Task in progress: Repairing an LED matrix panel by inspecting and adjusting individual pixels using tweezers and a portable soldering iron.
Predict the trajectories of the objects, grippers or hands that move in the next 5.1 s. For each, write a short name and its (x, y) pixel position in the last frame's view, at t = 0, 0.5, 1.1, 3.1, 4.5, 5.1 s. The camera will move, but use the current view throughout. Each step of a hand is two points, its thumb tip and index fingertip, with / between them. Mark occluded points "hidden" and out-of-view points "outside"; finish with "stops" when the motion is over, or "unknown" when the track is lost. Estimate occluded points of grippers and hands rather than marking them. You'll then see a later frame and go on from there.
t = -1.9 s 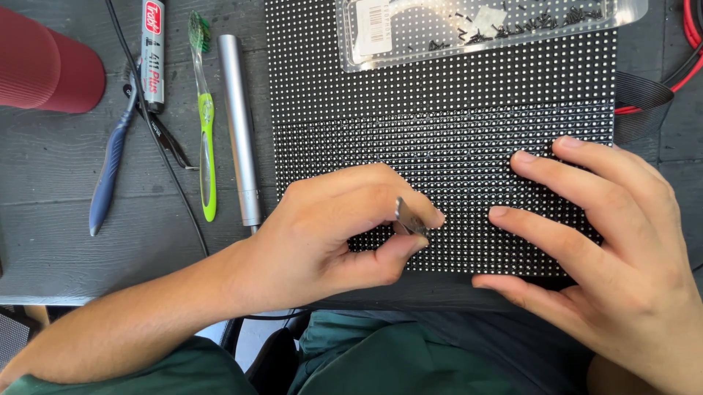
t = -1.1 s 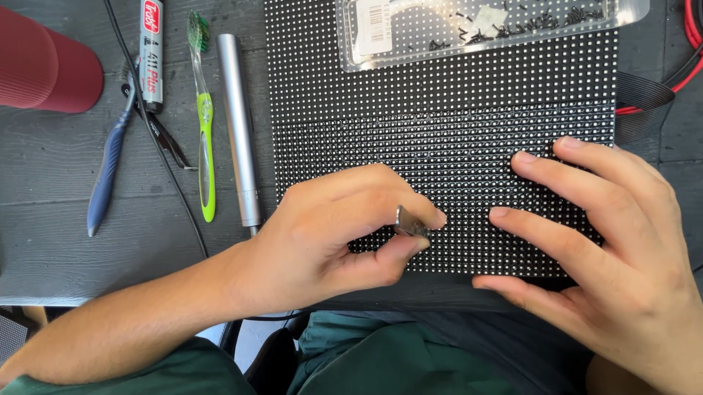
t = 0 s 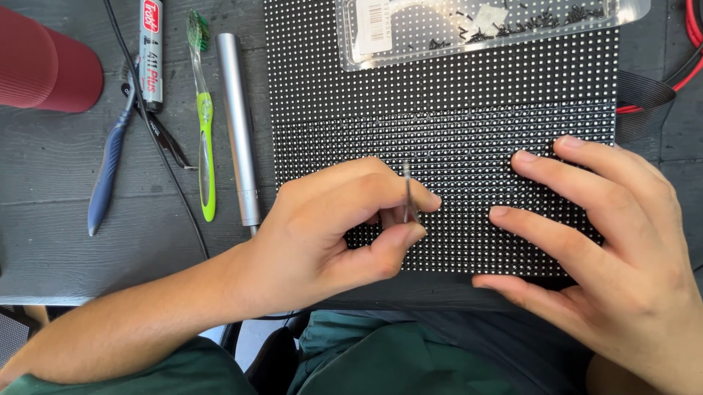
metal tweezers: (409, 200) (429, 202) (368, 208) hidden (416, 216) (413, 220)
left hand: (417, 227)/(430, 207) (424, 229)/(446, 204) (409, 262)/(411, 242) (458, 227)/(446, 227) (443, 241)/(422, 219) (439, 239)/(420, 220)
right hand: (481, 276)/(502, 211) (481, 276)/(501, 211) (473, 292)/(497, 226) outside (484, 273)/(526, 212) (481, 272)/(523, 213)

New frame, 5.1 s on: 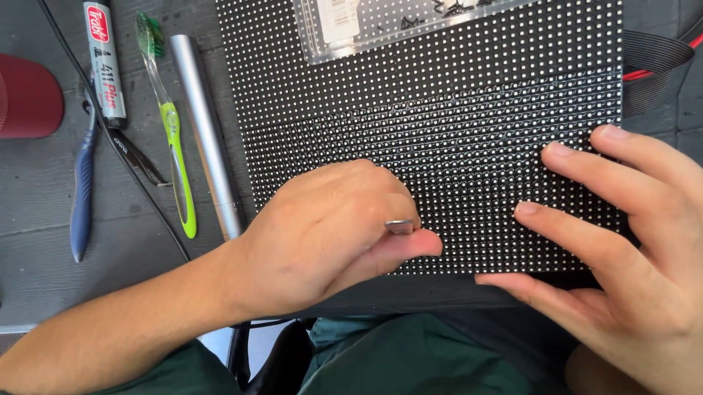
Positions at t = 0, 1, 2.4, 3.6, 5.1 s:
metal tweezers: (401, 228) (399, 218) (418, 202) stops
left hand: (433, 248)/(409, 228) (437, 246)/(400, 229) (444, 235)/(391, 225) (447, 238)/(396, 225) (444, 239)/(407, 223)

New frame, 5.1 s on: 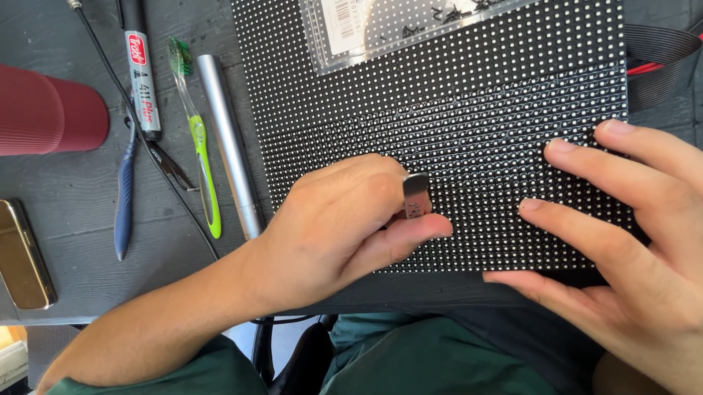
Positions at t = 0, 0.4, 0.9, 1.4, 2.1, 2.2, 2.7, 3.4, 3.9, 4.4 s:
metal tweezers: (416, 202) (414, 199) (416, 201) (415, 202) (413, 200) (415, 200) (413, 198) (414, 199) (411, 199) (349, 162)
left hand: (442, 234)/(407, 220) (441, 234)/(398, 221) (440, 238)/(403, 220) (441, 238)/(406, 218) (437, 238)/(384, 227) (438, 237)/(394, 223) (438, 237)/(387, 224) (436, 237)/(403, 218) (437, 236)/(389, 221) (372, 203)/(378, 181)
right hand: (495, 270)/(535, 199) (492, 269)/(534, 199) (491, 269)/(533, 200) (490, 271)/(533, 200) (492, 272)/(535, 200) (491, 270)/(533, 202) (490, 273)/(533, 200) (491, 270)/(533, 203) (490, 271)/(533, 203) (480, 269)/(523, 203)

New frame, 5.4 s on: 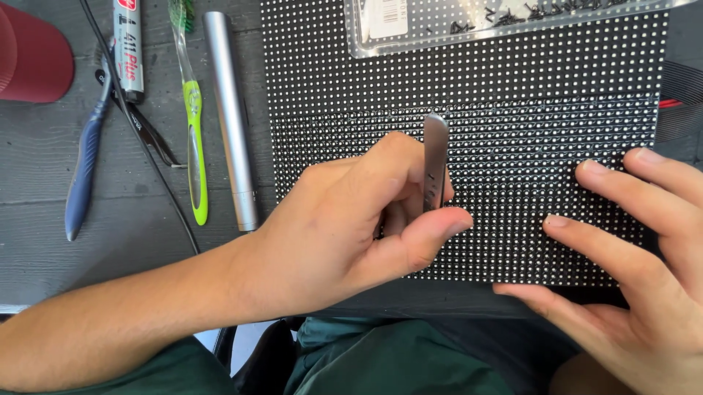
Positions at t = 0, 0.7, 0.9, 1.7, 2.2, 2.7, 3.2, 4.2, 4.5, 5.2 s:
metal tweezers: (434, 176) (441, 204) (447, 226) (450, 240) (451, 234) (449, 230) (456, 242) (489, 195) (510, 179) (514, 163)
left hand: (455, 228)/(424, 197) (472, 239)/(415, 225) (479, 248)/(453, 231) (490, 254)/(467, 236) (490, 254)/(467, 234) (486, 250)/(463, 232) (492, 252)/(470, 238) (522, 229)/(506, 223) (538, 218)/(545, 192) (519, 197)/(523, 64)
right hand: (507, 284)/(561, 220) (510, 284)/(569, 220) (514, 285)/(571, 222) (522, 285)/(580, 222) (522, 285)/(580, 222) (521, 286)/(580, 220) (523, 285)/(578, 221) (540, 285)/(588, 222) (554, 288)/(599, 226) (551, 285)/(599, 221)

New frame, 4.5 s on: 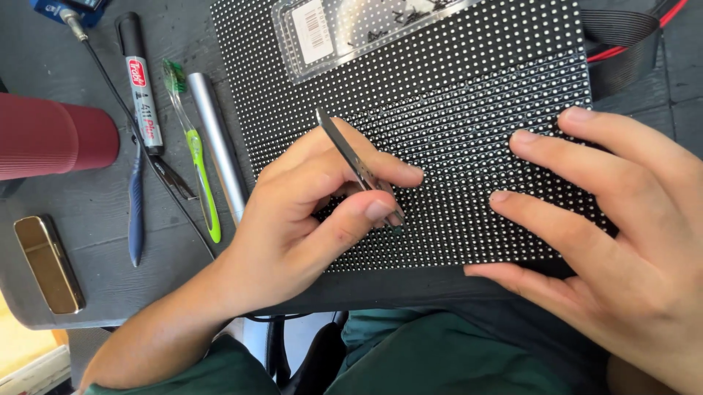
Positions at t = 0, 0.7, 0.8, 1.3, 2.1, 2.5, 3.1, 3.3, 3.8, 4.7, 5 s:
metal tweezers: (360, 168) (385, 150) (384, 150) (389, 158) (391, 160) (394, 162) (389, 157) (391, 159) (389, 158) (400, 165) (406, 174)
left hand: (383, 199)/(409, 172) (407, 180)/(360, 63) (407, 177)/(360, 62) (408, 183)/(374, 83) (411, 186)/(384, 88) (410, 187)/(385, 90) (408, 183)/(379, 85) (409, 185)/(382, 87) (406, 185)/(379, 84) (417, 210)/(366, 77) (420, 211)/(429, 170)

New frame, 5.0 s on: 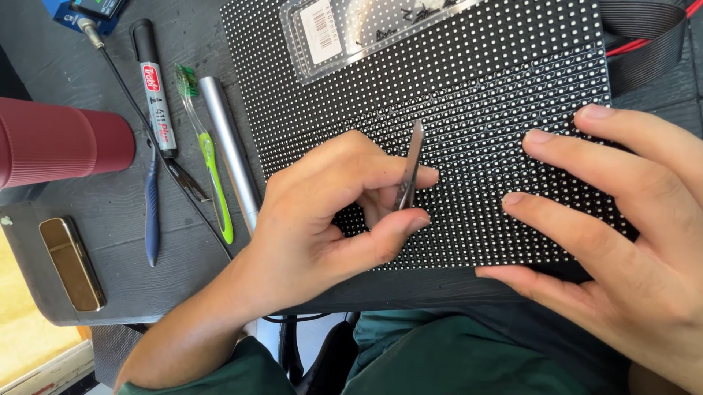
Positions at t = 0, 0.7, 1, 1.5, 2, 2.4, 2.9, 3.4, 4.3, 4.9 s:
metal tweezers: (409, 179) (400, 177) (401, 181) (398, 184) (397, 185) (394, 184) (397, 183) (401, 181) (397, 182) (399, 190)
left hand: (423, 216)/(431, 174) (418, 217)/(424, 183) (417, 219)/(423, 187) (416, 222)/(421, 188) (409, 223)/(416, 192) (410, 223)/(417, 191) (411, 222)/(422, 185) stops

